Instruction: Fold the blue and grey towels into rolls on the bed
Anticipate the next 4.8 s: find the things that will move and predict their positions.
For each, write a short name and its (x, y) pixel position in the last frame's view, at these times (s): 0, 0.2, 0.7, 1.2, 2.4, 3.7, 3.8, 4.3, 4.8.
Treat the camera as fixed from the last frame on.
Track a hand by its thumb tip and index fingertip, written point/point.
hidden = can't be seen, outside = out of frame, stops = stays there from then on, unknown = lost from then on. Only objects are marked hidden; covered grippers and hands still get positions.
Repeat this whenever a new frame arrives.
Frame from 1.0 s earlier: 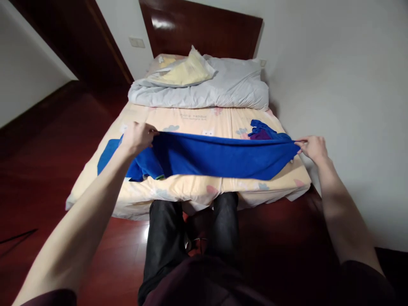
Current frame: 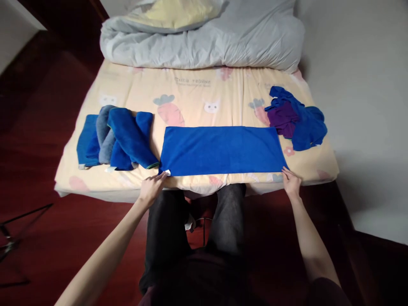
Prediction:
blue towel with white tag: (223, 150) (223, 152) (221, 153) (222, 154) (217, 156) (212, 154) stops
left hand: (162, 180)/(168, 174) (163, 182)/(165, 178) (147, 166)/(154, 163) (156, 168)/(156, 167) (161, 141)/(161, 138) (179, 139)/(175, 130) (180, 142)/(176, 133) (176, 140)/(168, 131) (182, 143)/(175, 132)
right hand: (283, 173)/(280, 171) (283, 175)/(279, 172) (284, 173)/(284, 169) (286, 170)/(290, 170) (274, 148)/(274, 144) (255, 138)/(255, 132) (251, 142)/(252, 134) (267, 131)/(270, 124) (255, 137)/(256, 130)

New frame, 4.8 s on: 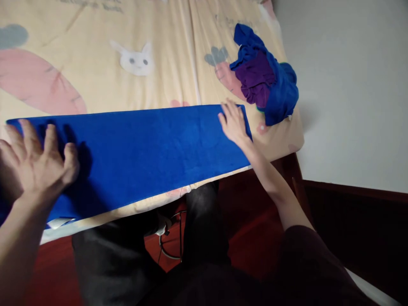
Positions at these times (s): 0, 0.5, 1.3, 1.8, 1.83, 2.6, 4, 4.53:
blue towel with white tag: (156, 155) (160, 154) (171, 151) (170, 149) (170, 150) (163, 148) (162, 163) (162, 163)
left hand: (82, 146)/(57, 122) (141, 163)/(126, 142) (109, 181)/(88, 163) (53, 194)/(37, 173) (51, 196)/(36, 175) (59, 143)/(34, 125) (125, 263)/(109, 245) (121, 260)/(107, 243)
right hand: (222, 114)/(223, 103) (196, 141)/(195, 124) (231, 147)/(235, 133) (222, 148)/(225, 134) (227, 147)/(230, 134) (234, 118)/(237, 108) (191, 226)/(189, 214) (172, 208)/(175, 190)

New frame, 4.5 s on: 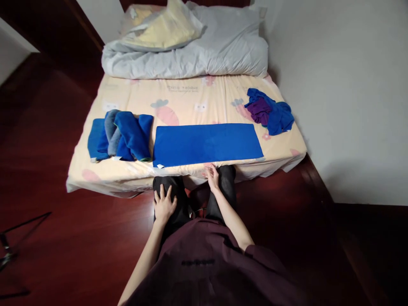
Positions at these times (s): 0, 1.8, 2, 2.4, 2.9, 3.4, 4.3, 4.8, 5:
blue towel with white tag: (207, 144) (208, 139) (208, 142) (208, 142) (211, 139) (227, 125) (220, 104) (202, 128) (195, 123)
right hand: (207, 168)/(208, 164) (212, 163)/(212, 158) (212, 163)/(212, 159) (213, 164)/(212, 162) (217, 158)/(215, 164) (263, 126)/(262, 130) (296, 74)/(297, 77) (261, 91)/(265, 94) (234, 84)/(242, 86)

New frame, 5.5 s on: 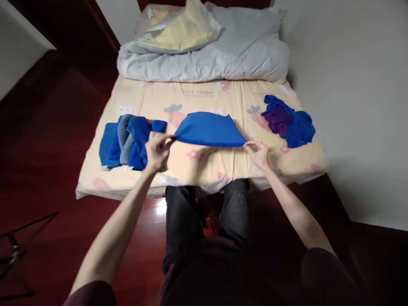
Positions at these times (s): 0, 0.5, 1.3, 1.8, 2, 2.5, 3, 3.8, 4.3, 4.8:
blue towel with white tag: (209, 131) (210, 151) (210, 156) (210, 155) (209, 155) (209, 155) (209, 155) (209, 147) stops
left hand: (173, 140)/(175, 136) (187, 172)/(184, 168) (189, 155)/(185, 154) (191, 135)/(186, 132) (191, 133)/(187, 130) (191, 130)/(186, 128) (194, 131)/(188, 129) (201, 134)/(196, 126) (205, 147)/(201, 139) (194, 170)/(191, 159)
right hand: (244, 145)/(245, 146) (233, 172)/(240, 172) (230, 159)/(238, 158) (227, 137)/(234, 136) (225, 132)/(230, 131) (228, 129)/(230, 130) (228, 130)/(230, 131) (216, 133)/(217, 127) (218, 144)/(219, 137) (227, 165)/(229, 155)

